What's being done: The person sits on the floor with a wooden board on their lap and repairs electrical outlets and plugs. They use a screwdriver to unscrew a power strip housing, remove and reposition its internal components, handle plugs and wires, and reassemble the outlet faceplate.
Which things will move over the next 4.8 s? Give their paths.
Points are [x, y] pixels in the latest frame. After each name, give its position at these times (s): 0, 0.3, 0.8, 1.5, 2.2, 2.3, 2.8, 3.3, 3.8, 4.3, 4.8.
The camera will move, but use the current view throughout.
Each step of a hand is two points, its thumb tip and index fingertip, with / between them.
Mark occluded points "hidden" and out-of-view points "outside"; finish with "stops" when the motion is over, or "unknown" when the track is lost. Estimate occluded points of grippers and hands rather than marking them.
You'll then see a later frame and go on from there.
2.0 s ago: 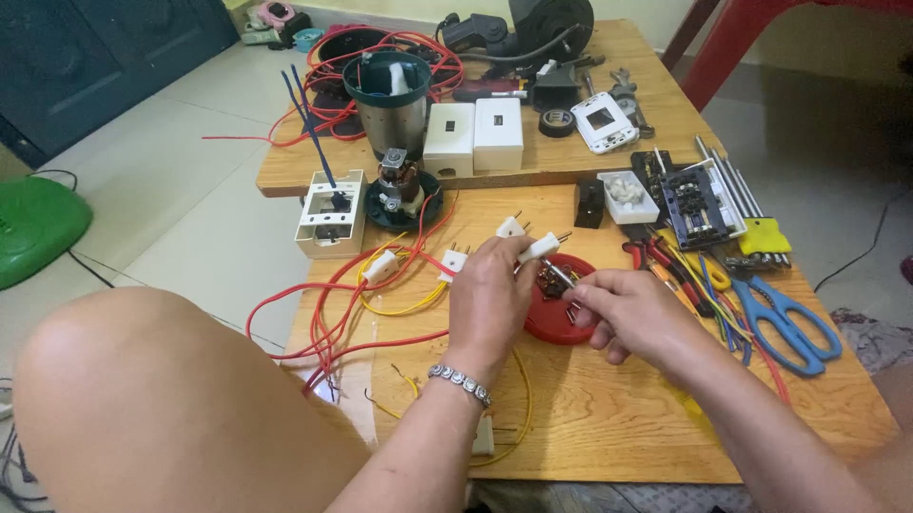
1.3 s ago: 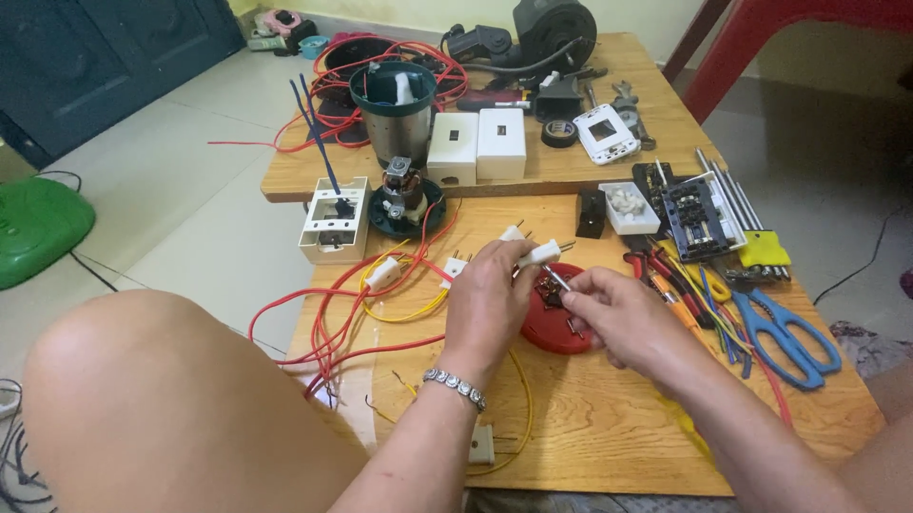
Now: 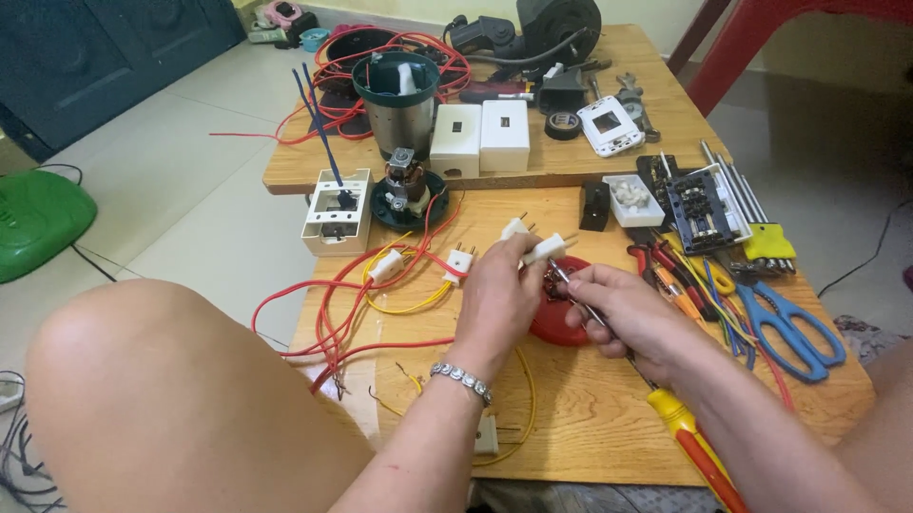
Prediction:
yellow and red screwdriver: [662, 399] [659, 382] [643, 367] [576, 305] [622, 284] [620, 285] [614, 287] [614, 293] stops
white plug with red cord: [545, 249] [531, 251] [511, 231] [434, 228] [470, 225] [468, 224] [461, 230] [468, 230] stops
left hand: [540, 265]/[542, 248] [547, 252]/[533, 248] [525, 233]/[506, 234] [443, 226]/[428, 233] [474, 237]/[469, 231] [473, 235]/[469, 232] [464, 240]/[463, 237] [471, 240]/[464, 239] stops
right hand: [575, 282]/[568, 284] [567, 288]/[562, 286] [559, 282]/[568, 282] [604, 356]/[604, 309] [654, 311]/[655, 285] [659, 315]/[651, 294] [652, 318]/[645, 299] [649, 323]/[646, 303] [649, 324]/[646, 304] [649, 320]/[644, 301] [649, 320]/[652, 304]

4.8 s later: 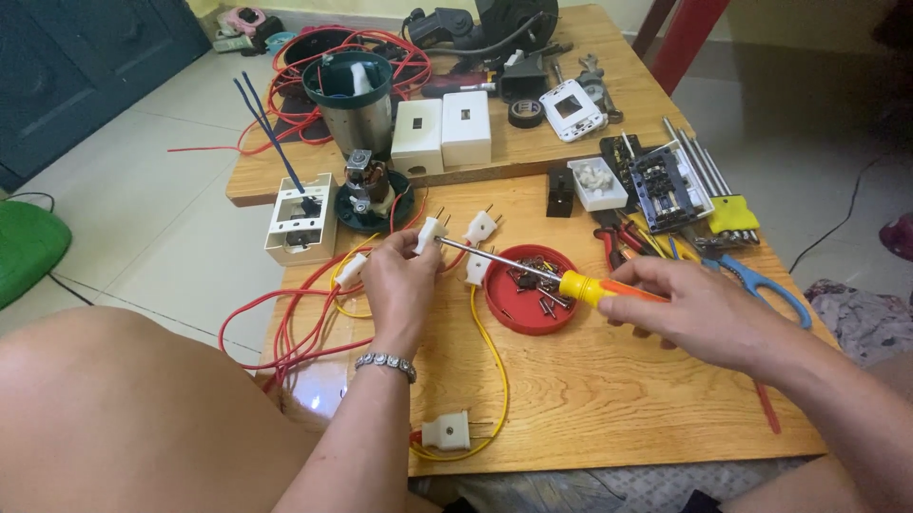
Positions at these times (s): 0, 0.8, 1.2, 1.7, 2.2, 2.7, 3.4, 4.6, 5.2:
right hand: [606, 308]/[613, 290] [612, 305]/[618, 312] [607, 302]/[608, 321] [612, 293]/[605, 328] [587, 327]/[598, 311] [585, 321]/[589, 321] [588, 326]/[593, 318] [591, 317]/[585, 321] [595, 315]/[589, 320]

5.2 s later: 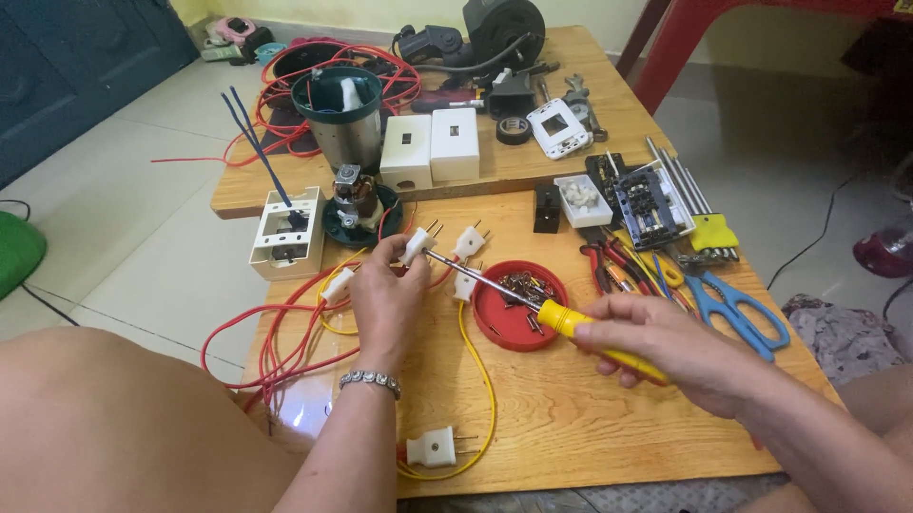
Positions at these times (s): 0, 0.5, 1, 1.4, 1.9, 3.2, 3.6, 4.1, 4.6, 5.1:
right hand: [581, 334]/[575, 338] [592, 315]/[576, 345] [594, 305]/[578, 339] [592, 314]/[577, 343] [573, 329]/[568, 325] [585, 324]/[564, 344] [586, 327]/[560, 352] [579, 338]/[564, 341] [572, 342]/[561, 331] [577, 335]/[563, 345]

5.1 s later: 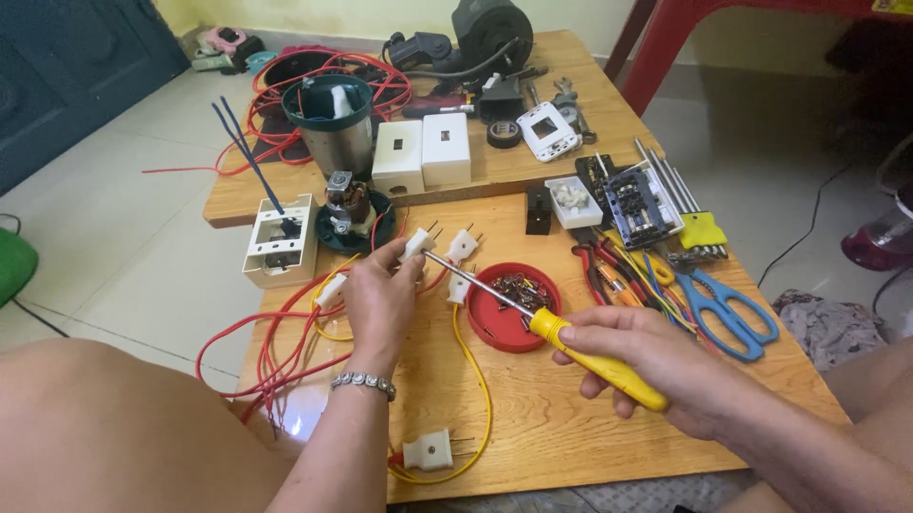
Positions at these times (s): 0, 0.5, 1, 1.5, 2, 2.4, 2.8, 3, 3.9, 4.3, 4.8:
yellow and red screwdriver: [544, 323] [543, 325] [547, 327] [548, 328] [543, 329] [541, 322] [609, 278] [607, 279] [509, 334] stops
white plug with red cord: [418, 244] [419, 240] [426, 243] [423, 246] [419, 247] [402, 255] [396, 250] [386, 253] [373, 250] [353, 279] [420, 272]
small white connector with red cord: [331, 291] [331, 291] [331, 291] [331, 291] [331, 291] [331, 291] [331, 291] [331, 291] [331, 291] [331, 291] [356, 287]
left hand: [419, 260]/[403, 243] [419, 257]/[407, 240] [422, 262]/[407, 242] [423, 265]/[408, 246] [422, 264]/[411, 245] [419, 258]/[405, 252] [451, 254]/[424, 230] [448, 249]/[422, 231] [440, 228]/[442, 222] [453, 257]/[460, 249] [372, 284]/[359, 258]
right hand: [569, 333]/[555, 344] [565, 334]/[554, 353] [571, 332]/[560, 357] [575, 329]/[565, 358] [567, 333]/[562, 358] [566, 332]/[557, 322] [623, 304]/[637, 275] [625, 303]/[640, 273] [470, 299]/[480, 301] [500, 302]/[490, 301] [536, 302]/[519, 298]

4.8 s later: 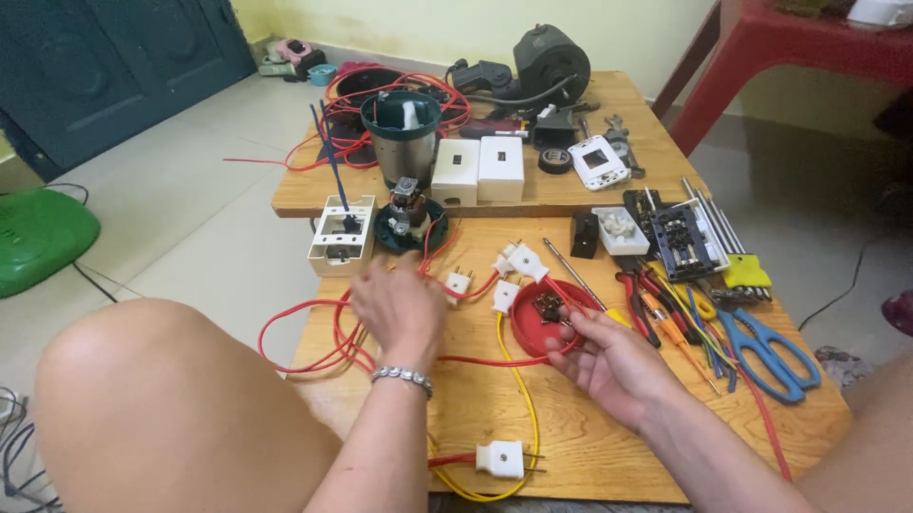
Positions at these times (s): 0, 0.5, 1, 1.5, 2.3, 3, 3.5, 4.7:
white plug with red cord: [528, 261] [550, 257] [521, 257] [472, 270] stops
white plug with yellow cord: [456, 285] [456, 285] [456, 285] [456, 285] [456, 285] [448, 230] [431, 211] [435, 271]
small white connector with red cord: [410, 285] [431, 283] [429, 270] [438, 281] [435, 274] hidden hidden [421, 302]
left hand: [425, 282]/[414, 257] [438, 302]/[414, 275] [424, 286]/[422, 270] [401, 291]/[396, 276] [433, 290]/[428, 293] [440, 238]/[433, 213] [422, 229]/[424, 203] [479, 293]/[493, 285]
right hand: [582, 316]/[564, 312] [578, 319]/[566, 313] [538, 318]/[543, 311] [493, 326]/[502, 290] [468, 368]/[462, 344] [457, 321]/[456, 305] [479, 311]/[475, 303] [546, 312]/[533, 283]

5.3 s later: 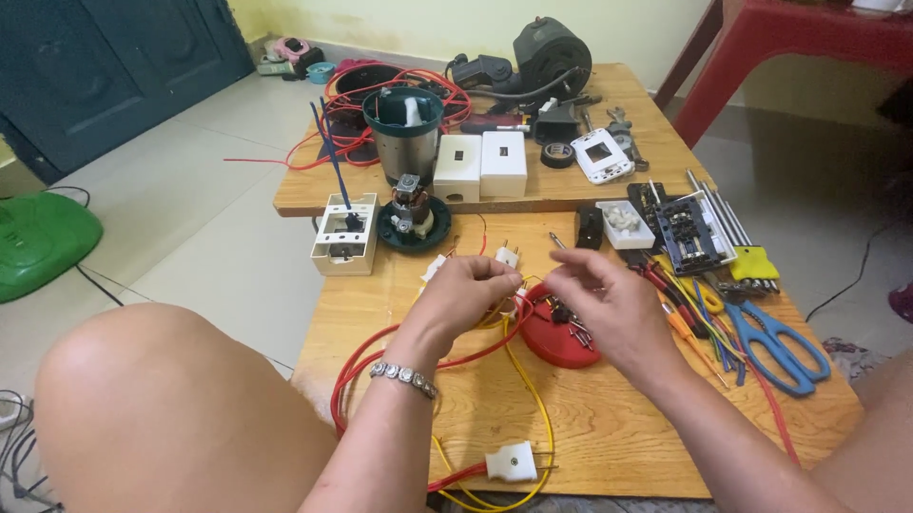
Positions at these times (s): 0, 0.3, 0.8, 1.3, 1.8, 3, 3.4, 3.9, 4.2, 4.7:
yellow and red screwdriver: [564, 247] [564, 247] [564, 247] [564, 247] [564, 247] [564, 247] [564, 247] [564, 247] [564, 247] [621, 317]
dark power strip housing: [690, 234] [690, 234] [690, 234] [690, 234] [690, 234] [681, 231] [681, 228] [619, 208] [554, 254] [507, 248]
left hand: [512, 283]/[515, 280] [523, 291]/[525, 296] [533, 309]/[536, 303] [533, 304]/[535, 303] [537, 301]/[540, 295] [523, 285]/[522, 276] [521, 286]/[521, 277] [535, 252]/[524, 257] [517, 241]/[532, 254] [490, 243]/[482, 238]
right hand: [549, 287]/[550, 260] [547, 296]/[539, 290] [562, 297]/[562, 324] [578, 277]/[577, 276] [572, 290]/[573, 313] [662, 263]/[720, 252] [678, 264]/[718, 237] [646, 233]/[641, 195] [600, 291]/[602, 233] [620, 347]/[636, 333]

